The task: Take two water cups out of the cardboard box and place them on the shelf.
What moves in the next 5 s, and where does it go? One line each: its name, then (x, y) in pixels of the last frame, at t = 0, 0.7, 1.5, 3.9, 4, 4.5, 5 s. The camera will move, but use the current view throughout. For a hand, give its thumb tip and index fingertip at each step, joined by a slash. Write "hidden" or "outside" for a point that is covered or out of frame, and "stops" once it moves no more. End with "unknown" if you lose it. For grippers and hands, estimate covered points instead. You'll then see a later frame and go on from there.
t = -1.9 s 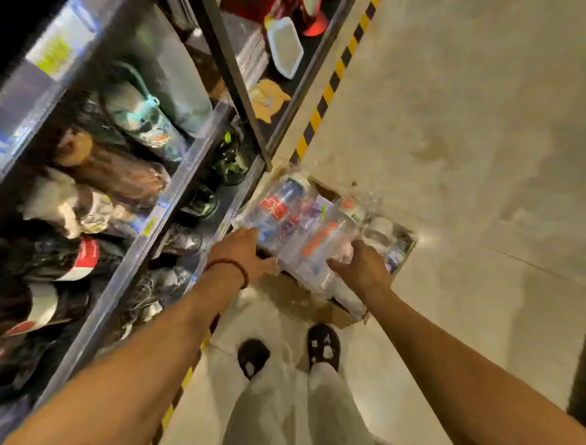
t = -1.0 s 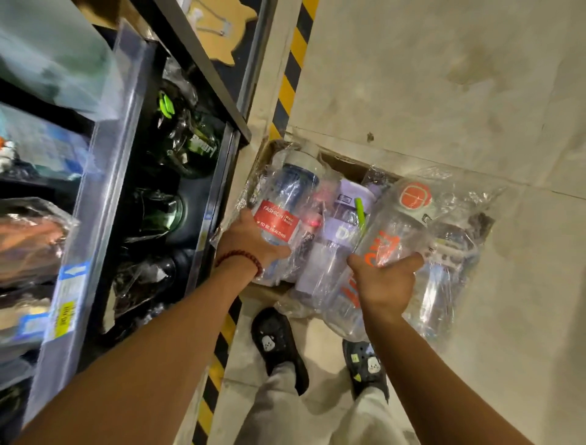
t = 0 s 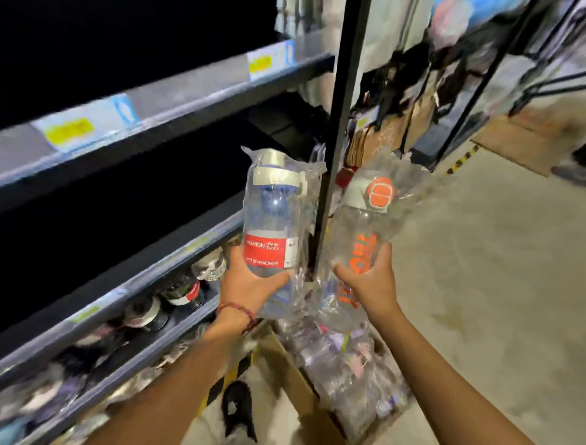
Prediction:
clear bottle with red label: (272, 234) outside outside outside outside outside outside
clear bottle with orange lettering: (357, 250) outside outside outside outside outside outside
left hand: (291, 273)/(258, 249) outside outside outside outside outside outside
right hand: (330, 264)/(361, 242) outside outside outside outside outside outside

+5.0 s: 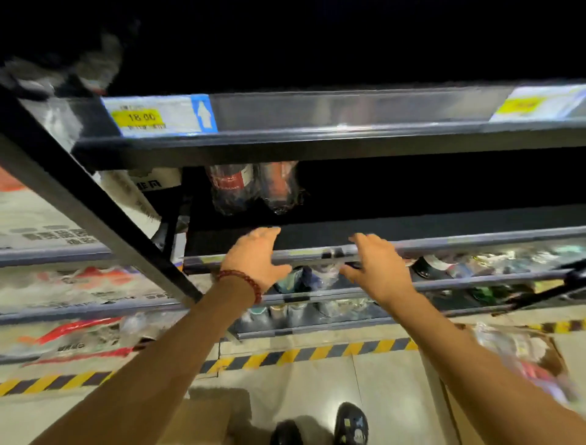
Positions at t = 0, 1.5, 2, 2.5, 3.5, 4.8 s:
purple bottle with green handle: hidden (538, 396) (538, 396) (542, 396) outside outside
left hand: (292, 262)/(277, 222) outside outside (551, 415)/(535, 384) outside outside
right hand: (338, 259)/(352, 235) outside outside outside outside outside

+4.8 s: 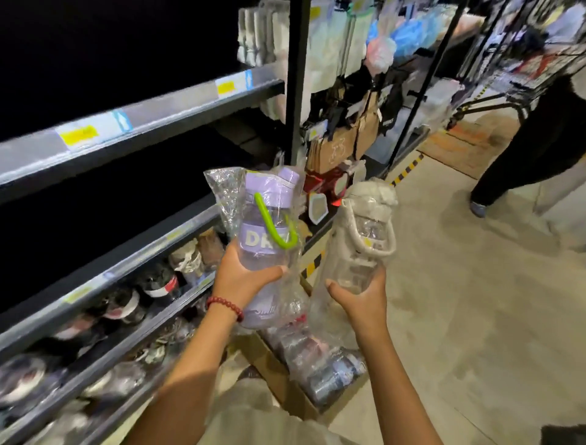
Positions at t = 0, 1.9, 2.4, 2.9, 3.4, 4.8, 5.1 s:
purple bottle with green handle: (264, 250) outside outside outside outside outside outside
clear bottle with cream lid and handle: (359, 260) outside outside outside outside outside outside
left hand: (290, 265)/(259, 236) outside unknown
right hand: (326, 280)/(365, 249) outside outside outside outside outside outside

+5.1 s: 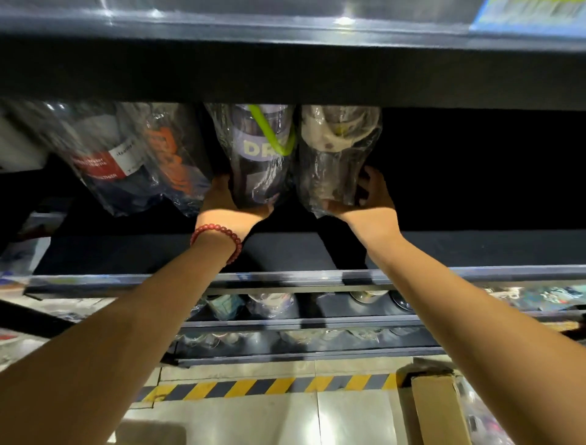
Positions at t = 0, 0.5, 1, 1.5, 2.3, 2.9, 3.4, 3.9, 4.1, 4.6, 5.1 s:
purple bottle with green handle: (261, 151) (256, 169) stops
clear bottle with cream lid and handle: (334, 156) (335, 172) stops
left hand: (280, 208)/(244, 182) (325, 382)/(308, 276) outside outside outside outside outside outside outside outside outside
right hand: (323, 202)/(358, 168) (396, 441)/(419, 358) outside unknown

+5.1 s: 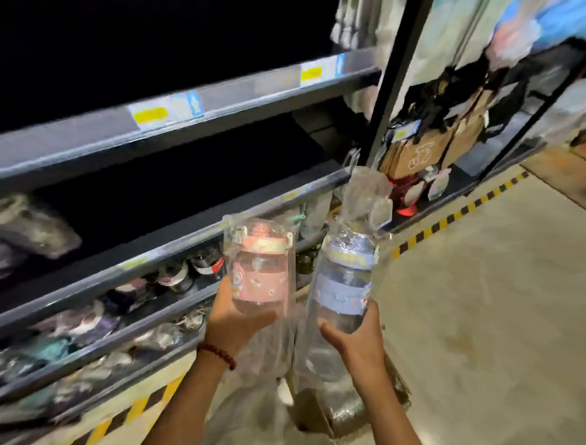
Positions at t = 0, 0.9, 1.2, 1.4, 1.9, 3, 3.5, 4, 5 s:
clear bottle with pink lid and band: (260, 295) outside outside outside outside outside outside outside outside
clear bottle with blue lid and band: (339, 303) (16, 398) outside outside outside outside outside outside outside
left hand: (285, 312)/(255, 272) outside outside outside outside outside outside outside outside
right hand: (311, 323)/(348, 288) outside/(37, 366) outside outside outside outside outside outside outside

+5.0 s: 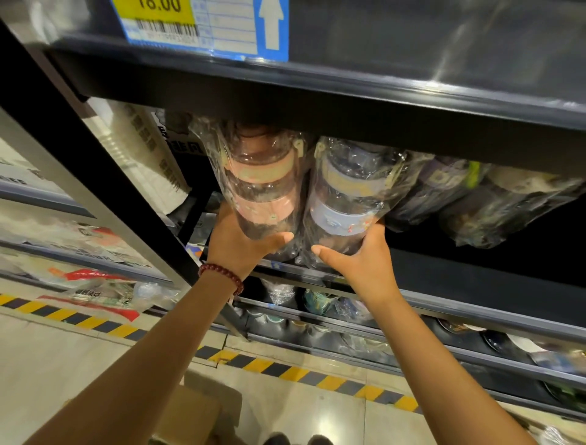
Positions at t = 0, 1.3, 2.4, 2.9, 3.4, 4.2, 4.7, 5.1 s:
clear bottle with blue lid and band: (346, 204) (569, 410) hidden hidden hidden hidden hidden hidden
left hand: (298, 235)/(257, 204) outside outside outside outside outside unknown
right hand: (312, 247)/(346, 221) outside outside outside outside outside unknown

